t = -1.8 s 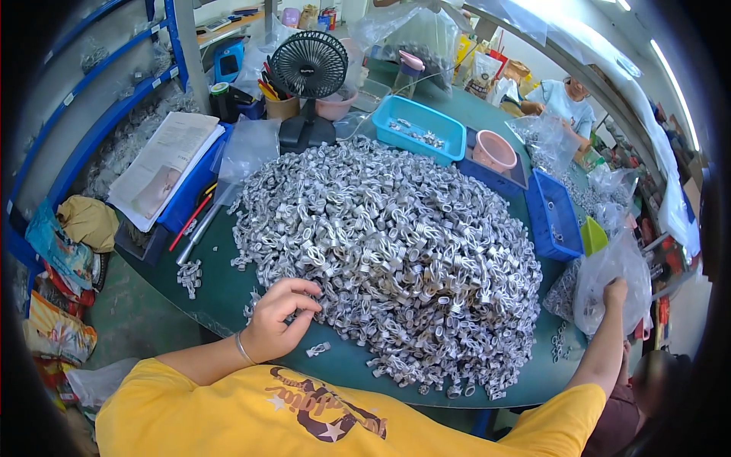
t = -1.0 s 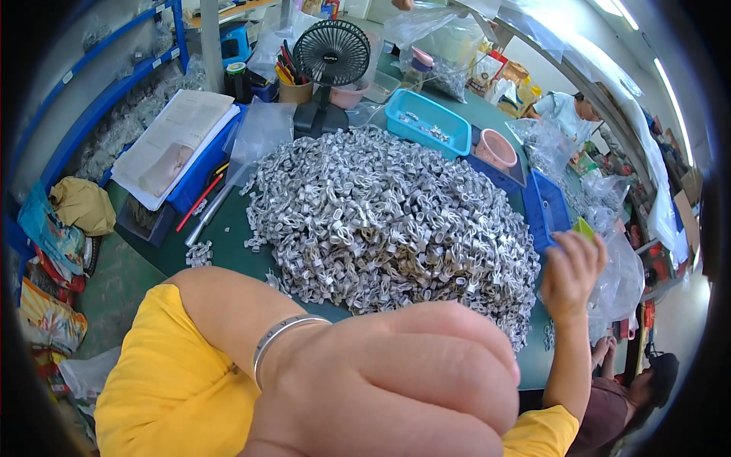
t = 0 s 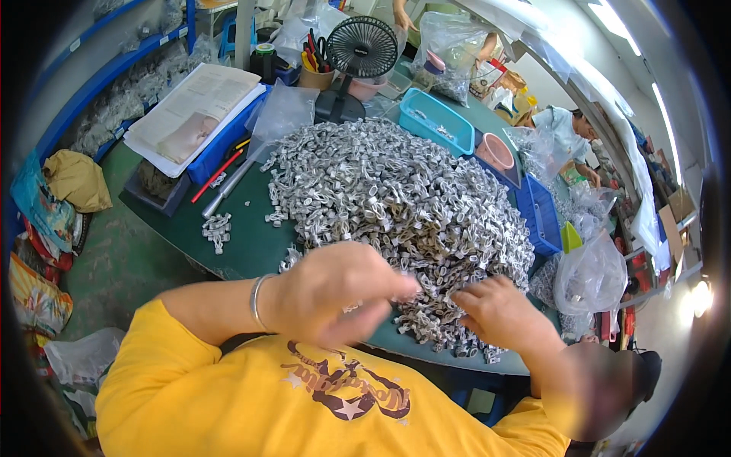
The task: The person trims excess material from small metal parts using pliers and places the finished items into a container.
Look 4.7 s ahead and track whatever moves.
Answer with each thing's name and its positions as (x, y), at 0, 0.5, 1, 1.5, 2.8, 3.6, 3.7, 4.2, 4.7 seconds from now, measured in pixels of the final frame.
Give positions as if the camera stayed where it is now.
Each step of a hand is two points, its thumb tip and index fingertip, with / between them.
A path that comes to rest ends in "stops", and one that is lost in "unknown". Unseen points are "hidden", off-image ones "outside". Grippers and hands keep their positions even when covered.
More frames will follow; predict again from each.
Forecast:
left hand: (385, 315)/(410, 284) (330, 309)/(335, 281) (310, 293)/(320, 273) (305, 292)/(310, 276) (308, 296)/(312, 283) (307, 296)/(309, 282) (307, 297)/(311, 282) (312, 295)/(317, 280) (313, 293)/(322, 277)
right hand: (466, 323)/(460, 300) (406, 332)/(408, 321) (434, 332)/(436, 327) (446, 328)/(450, 322) (466, 326)/(469, 323) (463, 299)/(468, 294) (471, 296)/(474, 291) (493, 282)/(498, 276) (468, 265)/(488, 251)

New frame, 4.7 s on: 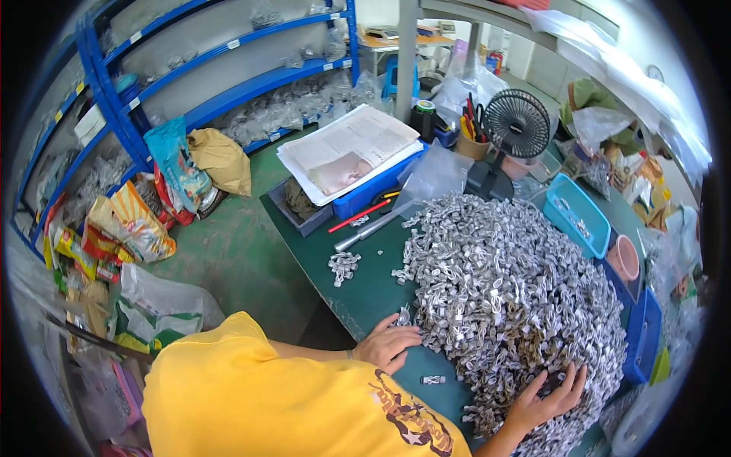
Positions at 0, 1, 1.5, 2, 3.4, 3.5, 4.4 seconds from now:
right hand: (553, 374)/(577, 365) (546, 380)/(571, 371) (628, 238)/(620, 212) (618, 243)/(605, 216) (514, 269)/(519, 268) (521, 266)/(522, 266) (497, 267)/(508, 270)

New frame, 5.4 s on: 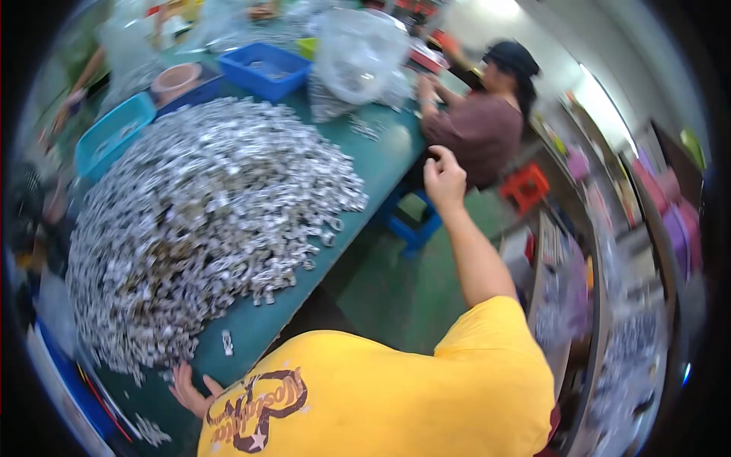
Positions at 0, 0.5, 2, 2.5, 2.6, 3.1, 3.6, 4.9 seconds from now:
fan-shaped metal casting: (179, 376) (179, 376) (179, 376) (178, 371) (184, 375) (189, 380) (158, 416) (120, 391)
small silver metal clip: (227, 342) (227, 342) (233, 352) (213, 351) hidden hidden hidden (147, 423)
left hand: (202, 377)/(184, 366) (207, 381)/(191, 370) (233, 358)/(228, 354) (188, 385)/(172, 386) (190, 388)/(176, 389) (191, 394)/(184, 396) (164, 432)/(157, 432) (121, 414)/(105, 395)
right hand: (432, 160)/(434, 150) (527, 241)/(529, 241) (241, 344)/(234, 340) (226, 348)/(220, 347) (212, 361)/(202, 357) (188, 381)/(180, 375) (145, 421)/(145, 419) unknown

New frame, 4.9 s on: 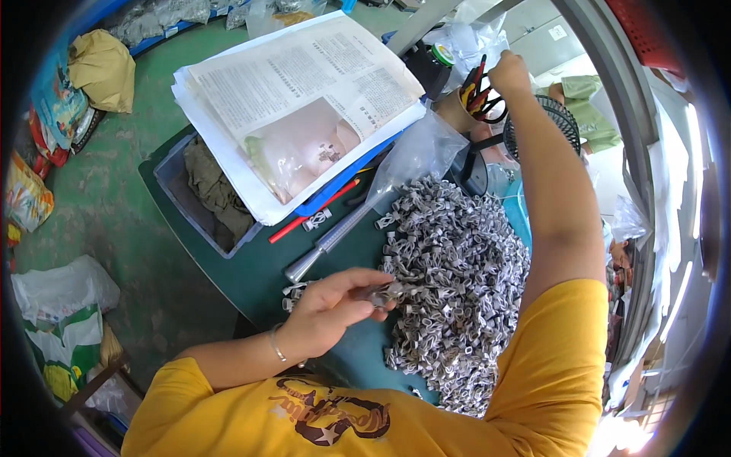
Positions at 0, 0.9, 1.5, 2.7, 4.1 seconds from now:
green-handled pliers: (481, 73) (481, 75) (500, 81) (467, 368) (422, 371)
fan-shaped metal casting: (385, 295) (381, 277) (383, 281) (453, 415) (442, 341)
left hand: (369, 304)/(388, 276) (368, 303)/(370, 273) (370, 308)/(370, 276) (473, 394)/(477, 382) (421, 356)/(443, 326)
right hand: (495, 66)/(501, 61) (478, 64)/(492, 67) (509, 53)/(515, 54) (435, 416)/(506, 344) (423, 397)/(448, 370)

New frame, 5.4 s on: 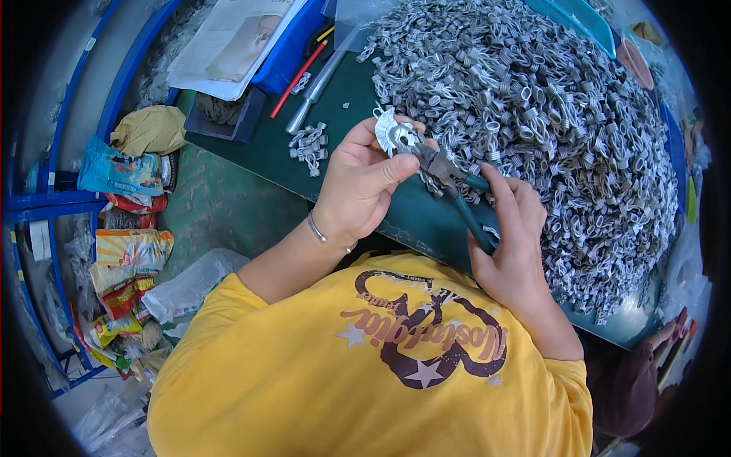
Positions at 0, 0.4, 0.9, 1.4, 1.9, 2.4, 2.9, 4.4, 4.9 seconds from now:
green-handled pliers: (455, 185) (455, 184) (457, 200) (458, 219) (476, 193) (518, 155) (495, 153) (671, 271) (660, 296)
fan-shaped metal casting: (395, 135) (393, 146) (401, 151) (414, 153) (423, 161) (443, 197) (446, 201) outside outside
left hand: (412, 158)/(404, 118) (423, 178)/(400, 134) (414, 180)/(405, 139) (415, 182)/(426, 143) (404, 152)/(421, 137) (425, 166)/(439, 179) (439, 207)/(432, 200) outside outside
right hand: (489, 236)/(490, 169) (500, 234)/(506, 158) (494, 247)/(484, 187) (485, 265)/(466, 212) (509, 238)/(510, 170) (463, 203)/(488, 161) (459, 207)/(473, 171) (646, 236)/(663, 230) (654, 273)/(665, 269)

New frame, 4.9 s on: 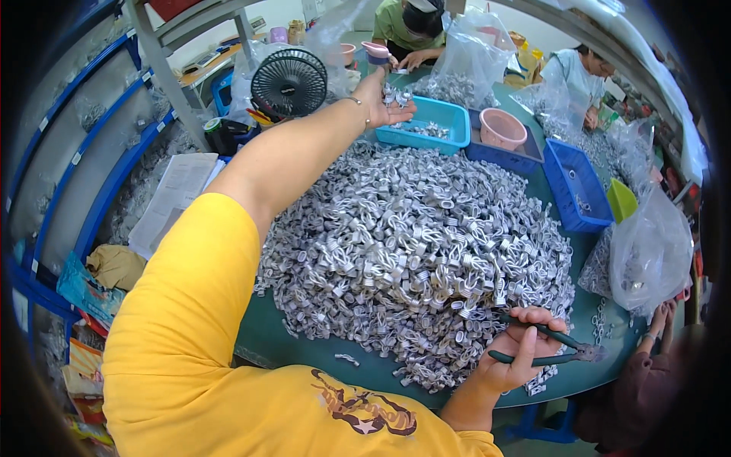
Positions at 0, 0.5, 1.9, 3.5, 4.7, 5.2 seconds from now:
green-handled pliers: (554, 346) (555, 366) (267, 158) (251, 96) stops
left hand: (383, 72)/(399, 90) (418, 69)/(427, 78) (271, 335)/(271, 331) (276, 350)/(269, 337) (255, 332)/(253, 329) (158, 262)/(164, 259)
right hand: (534, 330)/(555, 315) (538, 360)/(570, 335) (293, 173)/(271, 142) (267, 88)/(272, 89) unknown

